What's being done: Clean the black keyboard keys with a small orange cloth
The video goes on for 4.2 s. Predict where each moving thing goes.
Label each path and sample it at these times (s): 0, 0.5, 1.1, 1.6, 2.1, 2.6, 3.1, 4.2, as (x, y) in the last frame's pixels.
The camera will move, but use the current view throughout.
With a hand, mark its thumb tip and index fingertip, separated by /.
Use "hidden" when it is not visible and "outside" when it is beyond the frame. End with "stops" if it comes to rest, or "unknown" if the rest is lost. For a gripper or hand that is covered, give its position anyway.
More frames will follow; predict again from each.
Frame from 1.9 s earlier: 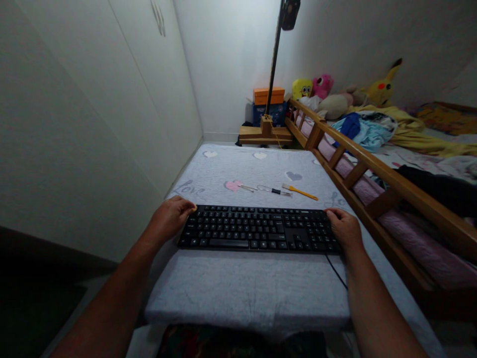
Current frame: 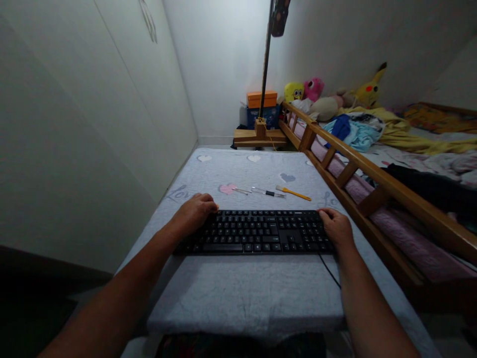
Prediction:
small orange cloth: (216, 211) (198, 211) (212, 210) (194, 211) (184, 210) (246, 211) (234, 211) (180, 214)
left hand: (214, 211)/(218, 213) (195, 211)/(199, 214) (210, 212)/(214, 215) (191, 214)/(194, 216) (182, 211)/(186, 213) (243, 210)/(247, 214) (233, 212)/(236, 215) (180, 214)/(183, 215)

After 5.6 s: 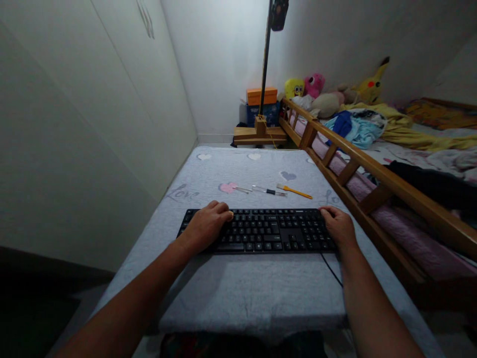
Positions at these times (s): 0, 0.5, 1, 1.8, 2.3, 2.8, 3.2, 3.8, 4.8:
small orange cloth: (230, 215) (208, 213) (195, 214) (188, 211) (183, 232) (179, 244) (193, 216) (226, 217) (253, 224)
left hand: (227, 221)/(232, 219) (202, 219)/(209, 217) (189, 220)/(197, 217) (187, 212)/(190, 214) (181, 232)/(184, 238) (178, 242)/(180, 251) (191, 219)/(195, 221) (224, 217)/(227, 222) (250, 225)/(253, 232)

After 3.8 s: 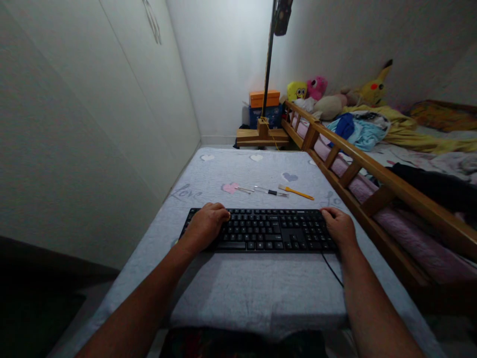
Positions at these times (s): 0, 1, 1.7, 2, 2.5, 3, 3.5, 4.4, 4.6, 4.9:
small orange cloth: (228, 216) (255, 224) (244, 221) (229, 218) (203, 218) (196, 213) (254, 229) (210, 224) (202, 223) (192, 225)
left hand: (226, 216)/(230, 221) (251, 225)/(254, 231) (243, 223)/(245, 226) (227, 223)/(229, 225) (201, 221)/(203, 222) (195, 217)/(199, 218) (252, 232)/(254, 235) (207, 227)/(211, 229) (199, 227)/(203, 229) (190, 228)/(194, 230)

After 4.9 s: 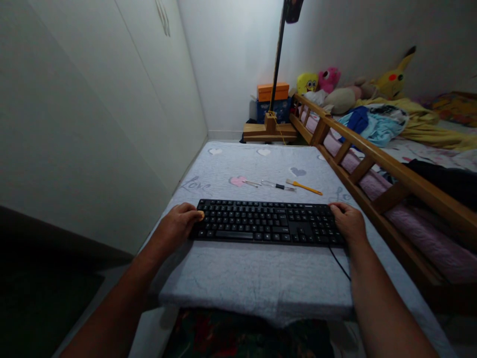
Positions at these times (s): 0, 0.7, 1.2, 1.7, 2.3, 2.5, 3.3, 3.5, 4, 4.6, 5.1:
small orange cloth: (201, 215) (255, 223) (253, 225) (222, 222) (199, 222) (190, 221) (212, 228) (199, 227) (214, 227) (206, 223) (244, 226)
left hand: (200, 217)/(203, 219) (252, 225)/(257, 228) (251, 230)/(255, 231) (219, 225)/(225, 227) (196, 225)/(201, 224) (185, 226)/(193, 225) (207, 232)/(214, 230) (193, 232)/(201, 230) (209, 232)/(215, 229) (203, 228)/(208, 226) (244, 229)/(247, 232)

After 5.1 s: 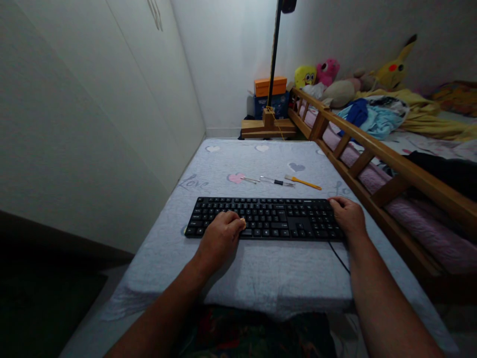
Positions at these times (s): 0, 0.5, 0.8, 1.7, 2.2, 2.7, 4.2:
small orange cloth: (243, 223) (257, 221) (265, 222) (245, 230) (253, 241) (263, 237) (247, 198)
left hand: (242, 225)/(246, 229) (257, 225)/(259, 229) (265, 226)/(266, 231) (237, 233)/(245, 232) (257, 230)/(251, 229) (267, 226)/(259, 232) (196, 183)/(196, 185)
right hand: (331, 201)/(327, 202) (332, 201)/(327, 201) (331, 201)/(326, 201) (341, 197)/(336, 197) (276, 238)/(263, 222) (268, 242)/(265, 226) (249, 199)/(245, 197)

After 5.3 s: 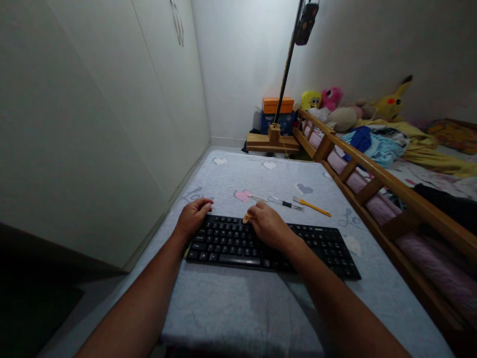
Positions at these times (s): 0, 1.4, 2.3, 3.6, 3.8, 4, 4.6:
small orange cloth: (247, 219) (273, 225) (293, 225) (272, 220) (251, 220) (244, 218) (242, 228)
right hand: (252, 218)/(248, 221) (278, 224)/(274, 227) (299, 224)/(293, 227) (276, 220)/(272, 222) (254, 218)/(251, 220) (248, 217)/(244, 220) (247, 226)/(242, 231)

